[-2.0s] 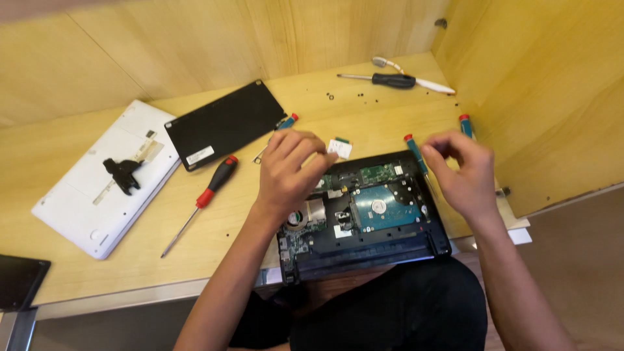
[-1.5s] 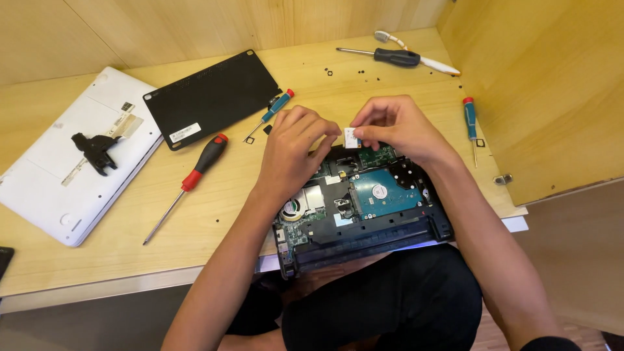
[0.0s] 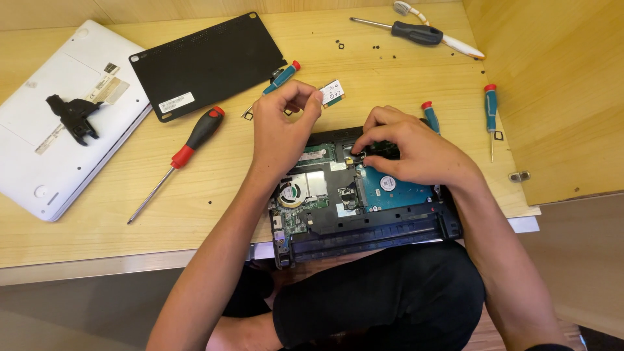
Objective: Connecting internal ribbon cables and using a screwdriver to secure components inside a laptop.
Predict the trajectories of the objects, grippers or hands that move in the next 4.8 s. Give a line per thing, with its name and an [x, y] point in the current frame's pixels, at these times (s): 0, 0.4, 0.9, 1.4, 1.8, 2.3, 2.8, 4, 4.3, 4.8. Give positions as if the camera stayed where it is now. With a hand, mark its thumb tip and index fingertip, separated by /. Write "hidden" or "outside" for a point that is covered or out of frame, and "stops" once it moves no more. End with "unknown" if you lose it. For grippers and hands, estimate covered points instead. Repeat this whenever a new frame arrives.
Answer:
small wireless card with white label: [331, 93] [335, 97] [339, 100] [349, 114] [373, 126] [367, 131] [362, 139] [354, 144] [356, 149] [359, 154]
left hand: [318, 95]/[320, 104] [322, 97]/[326, 106] [328, 101]/[332, 108] [343, 119]/[333, 131] [365, 138]/[366, 136] [369, 136]/[370, 110] [362, 141]/[360, 126] [358, 162]/[343, 139] [358, 163]/[350, 143] [360, 162]/[352, 147]
right hand: [366, 161]/[358, 153] [364, 166]/[364, 159] [363, 163]/[364, 160] [360, 145]/[360, 132] [371, 136]/[371, 135] [376, 129]/[371, 128] [367, 131]/[369, 125] [372, 172]/[374, 168] [374, 164]/[370, 161] [375, 160]/[373, 157]

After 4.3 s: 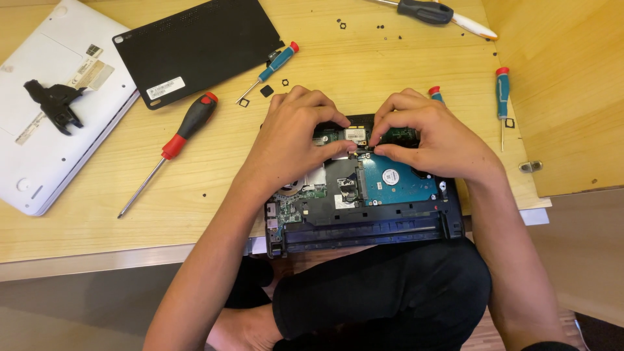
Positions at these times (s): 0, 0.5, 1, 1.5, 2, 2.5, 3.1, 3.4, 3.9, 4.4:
small wireless card with white label: [356, 136] [359, 141] [360, 144] [359, 145] [360, 146] [365, 147] [365, 150] [364, 131] [360, 143] [357, 149]
left hand: [358, 150]/[350, 129] [359, 149]/[351, 133] [358, 148]/[354, 142] [355, 149]/[356, 140] [361, 155]/[356, 136] [354, 145]/[342, 144] [363, 150]/[359, 143] [354, 120]/[340, 114] [321, 103]/[325, 97] [326, 113]/[330, 106]
right hand: [375, 151]/[371, 148] [375, 147]/[373, 144] [375, 147]/[372, 145] [376, 147]/[373, 147] [376, 148]/[375, 145] [375, 153]/[375, 144] [371, 153]/[376, 145] [367, 141]/[372, 118] [363, 156]/[371, 143] [362, 163]/[362, 150]

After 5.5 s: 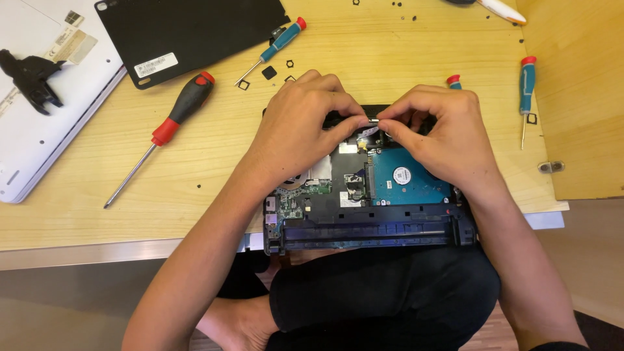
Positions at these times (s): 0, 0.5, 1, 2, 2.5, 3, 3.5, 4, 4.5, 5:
left hand: [369, 122]/[363, 122] [369, 124]/[362, 121] [366, 138]/[366, 126] [364, 148]/[362, 116] [367, 147]/[358, 104] [361, 145]/[353, 129] [362, 144]/[362, 139] [357, 141]/[357, 138] [359, 141]/[361, 98] [366, 139]/[367, 105]
right hand: [377, 124]/[379, 122] [387, 115]/[383, 115] [379, 133]/[383, 133] [378, 145]/[379, 131] [381, 145]/[380, 121] [385, 141]/[384, 135] [386, 135]/[386, 140] [387, 140]/[386, 136] [387, 141]/[383, 127] [388, 135]/[385, 122]

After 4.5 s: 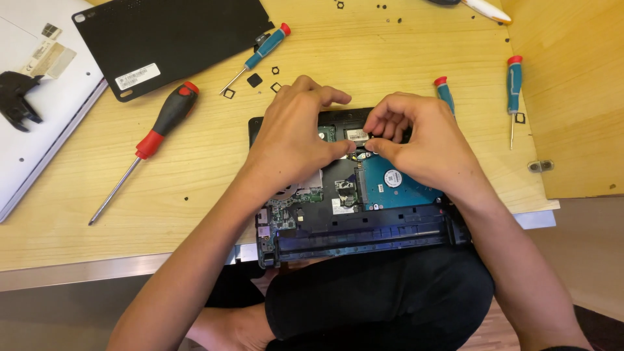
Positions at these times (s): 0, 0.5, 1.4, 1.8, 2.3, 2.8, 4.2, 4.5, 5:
left hand: [344, 147]/[343, 104] [351, 144]/[350, 111] [356, 137]/[359, 132] [352, 138]/[360, 127] [358, 138]/[366, 134] [359, 131]/[365, 133] [360, 140]/[364, 136] [356, 149]/[364, 143] [353, 150]/[343, 147]
right hand: [371, 145]/[367, 132] [373, 140]/[369, 128] [383, 129]/[380, 123] [400, 107]/[396, 92] outside [390, 16]/[386, 15] [377, 123]/[385, 110] [369, 129]/[375, 122] [367, 134]/[380, 133]

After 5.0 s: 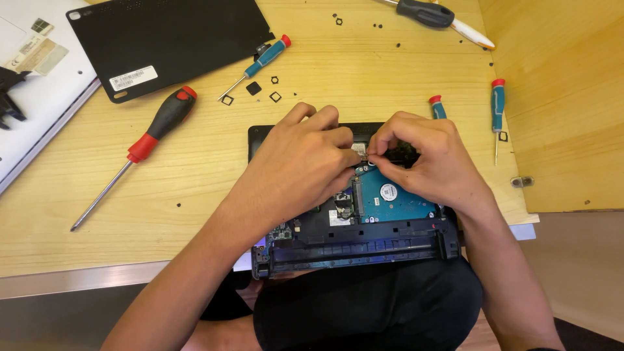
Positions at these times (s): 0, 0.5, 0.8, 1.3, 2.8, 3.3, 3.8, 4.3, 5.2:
teal precision screwdriver with red cap: [439, 110] [439, 110] [439, 110] [439, 110] [439, 110] [452, 127] [492, 113] [424, 124] [409, 123]
left hand: [354, 168]/[343, 165] [360, 172]/[344, 173] [358, 172]/[346, 173] [356, 168]/[345, 172] [348, 161]/[371, 148] [344, 163]/[348, 168] [339, 160]/[350, 158] [352, 157]/[343, 168] [333, 147]/[358, 134]
right hand: [368, 154]/[382, 154] [372, 155]/[396, 153] [370, 156]/[396, 166] [366, 154]/[385, 165] [512, 107]/[515, 115] [446, 160]/[449, 149] [431, 136]/[442, 127] [382, 144]/[390, 139] [372, 147]/[386, 141]

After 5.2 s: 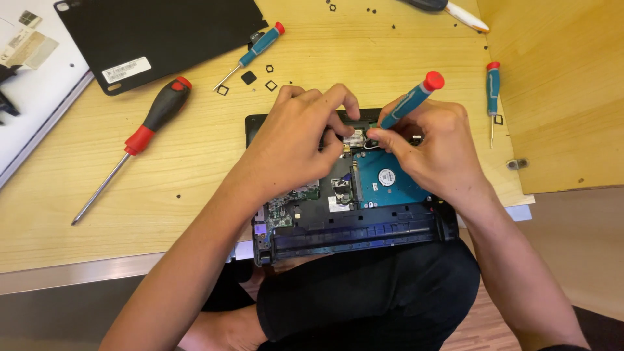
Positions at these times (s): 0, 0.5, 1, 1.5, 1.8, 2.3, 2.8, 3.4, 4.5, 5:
teal precision screwdriver with red cap: [403, 107] [390, 104] [399, 114] [413, 109] [391, 106] [383, 108] [390, 96] [396, 117] [404, 116] [425, 109]
left hand: [329, 135]/[353, 120] [413, 130]/[396, 89] [393, 121]/[415, 102] [388, 144]/[384, 125] [374, 136]/[378, 122] [371, 134]/[352, 137] [374, 132]/[377, 134] [375, 144]/[373, 141] [375, 145]/[373, 132] [231, 96]/[248, 99]
right hand: [367, 134]/[381, 127] [378, 130]/[399, 138] [408, 124]/[404, 69] [377, 88]/[419, 114] [366, 113]/[404, 98] [355, 123]/[381, 101] [367, 113]/[393, 98] [375, 133]/[377, 124] [370, 134]/[378, 123] [384, 121]/[399, 115]

